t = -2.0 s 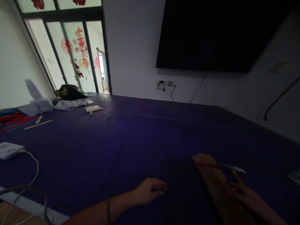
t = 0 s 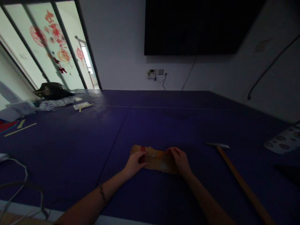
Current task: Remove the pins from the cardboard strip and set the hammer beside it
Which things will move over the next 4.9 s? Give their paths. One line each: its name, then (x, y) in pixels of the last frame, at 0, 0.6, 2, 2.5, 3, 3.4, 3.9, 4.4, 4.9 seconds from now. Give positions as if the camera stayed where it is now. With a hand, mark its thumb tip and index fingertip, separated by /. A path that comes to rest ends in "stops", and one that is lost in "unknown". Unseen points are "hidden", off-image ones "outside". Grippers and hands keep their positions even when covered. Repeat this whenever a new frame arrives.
left hand: (147, 165)/(148, 155) (150, 158)/(151, 159) (147, 148)/(149, 152) (148, 150)/(149, 155) (149, 152)/(147, 154) (154, 160)/(151, 160) (147, 148)/(148, 154) (151, 152)/(149, 159) (154, 159)/(155, 158)
right hand: (170, 148)/(167, 152) (170, 149)/(167, 152) (169, 159)/(169, 156) (172, 152)/(171, 154) (165, 162)/(165, 159) (169, 153)/(169, 155) (165, 155)/(166, 157) (166, 155)/(165, 156) (168, 151)/(170, 155)

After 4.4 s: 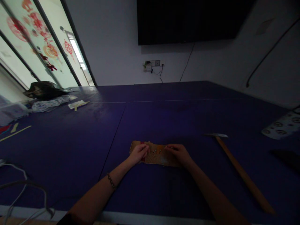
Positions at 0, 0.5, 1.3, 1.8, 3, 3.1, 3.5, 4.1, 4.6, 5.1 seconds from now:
bunch of metal pins: (156, 152) hidden hidden hidden hidden hidden hidden (140, 157) (141, 162) (140, 162)
left hand: (150, 147)/(149, 153) (154, 153)/(155, 152) (148, 144)/(149, 148) (149, 145)/(149, 147) (155, 152)/(156, 152) (154, 148)/(154, 151) (142, 140)/(141, 145) (141, 150)/(142, 151) (145, 154)/(145, 158) (142, 152)/(147, 156)
right hand: (166, 149)/(165, 150) (168, 144)/(169, 149) (159, 152)/(159, 153) (163, 148)/(162, 152) (158, 155)/(160, 157) (158, 155)/(160, 157) (168, 144)/(168, 150) (158, 141)/(158, 142) (152, 147)/(150, 147) (156, 143)/(151, 146)

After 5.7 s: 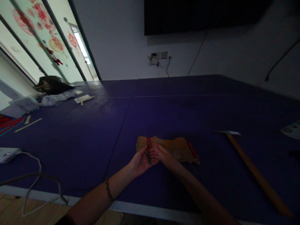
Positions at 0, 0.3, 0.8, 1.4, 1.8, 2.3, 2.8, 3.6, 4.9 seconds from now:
left hand: (148, 146)/(155, 151) (148, 146)/(153, 149) (148, 145)/(154, 154) (154, 159)/(155, 153) (155, 161)/(156, 154) (154, 162)/(156, 153) (150, 152)/(149, 146) (151, 151)/(155, 146) (152, 155)/(154, 158)
right hand: (153, 146)/(149, 147) (152, 146)/(148, 146) (153, 148)/(146, 151) (153, 149)/(147, 146) (153, 148)/(146, 149) (154, 148)/(146, 152) (152, 153)/(149, 148) (151, 156)/(153, 160) (150, 156)/(149, 162)

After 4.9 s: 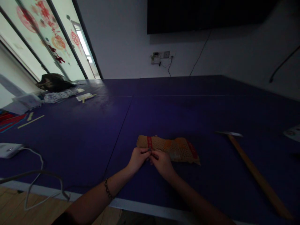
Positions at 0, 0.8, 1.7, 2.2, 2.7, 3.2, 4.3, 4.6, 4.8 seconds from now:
brown cardboard strip with red tape: (168, 149) (168, 149) (168, 149) (168, 149) (168, 149) (168, 149) (162, 149) (164, 150) (165, 152)
bunch of metal pins: (150, 152) (140, 149) hidden hidden hidden hidden (104, 148) stops
left hand: (152, 154)/(154, 157) (141, 143)/(143, 146) (105, 144)/(104, 146) (109, 144)/(113, 139) (110, 144)/(111, 144) (110, 144)/(111, 143) (157, 166)/(160, 162) (158, 166)/(156, 167) (156, 166)/(156, 166)
right hand: (150, 155)/(148, 161) (150, 153)/(146, 150) (149, 153)/(145, 154) (148, 154)/(144, 155) (148, 154)/(144, 155) (148, 154)/(144, 155) (162, 147)/(163, 139) (163, 150)/(163, 143) (164, 151)/(163, 145)

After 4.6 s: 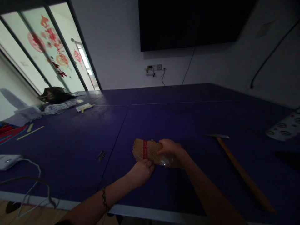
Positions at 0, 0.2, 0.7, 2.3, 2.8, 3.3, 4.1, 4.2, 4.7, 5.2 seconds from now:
brown cardboard strip with red tape: (158, 154) (159, 156) (156, 154) (100, 133) (98, 136) stops
hammer with wooden handle: (240, 169) (240, 169) (240, 169) (240, 169) (219, 163) (203, 157) (110, 143) stops
left hand: (153, 170)/(152, 172) (151, 171)/(152, 171) (148, 153)/(149, 153) (96, 135)/(96, 136) (116, 151)/(118, 145) (141, 185)/(146, 176) (107, 156)/(108, 151) (106, 156)/(107, 151) (108, 155)/(108, 154) (108, 156)/(107, 154)
right hand: (158, 155)/(158, 148) (160, 156)/(158, 150) (155, 145)/(154, 144) (160, 151)/(160, 154) unknown

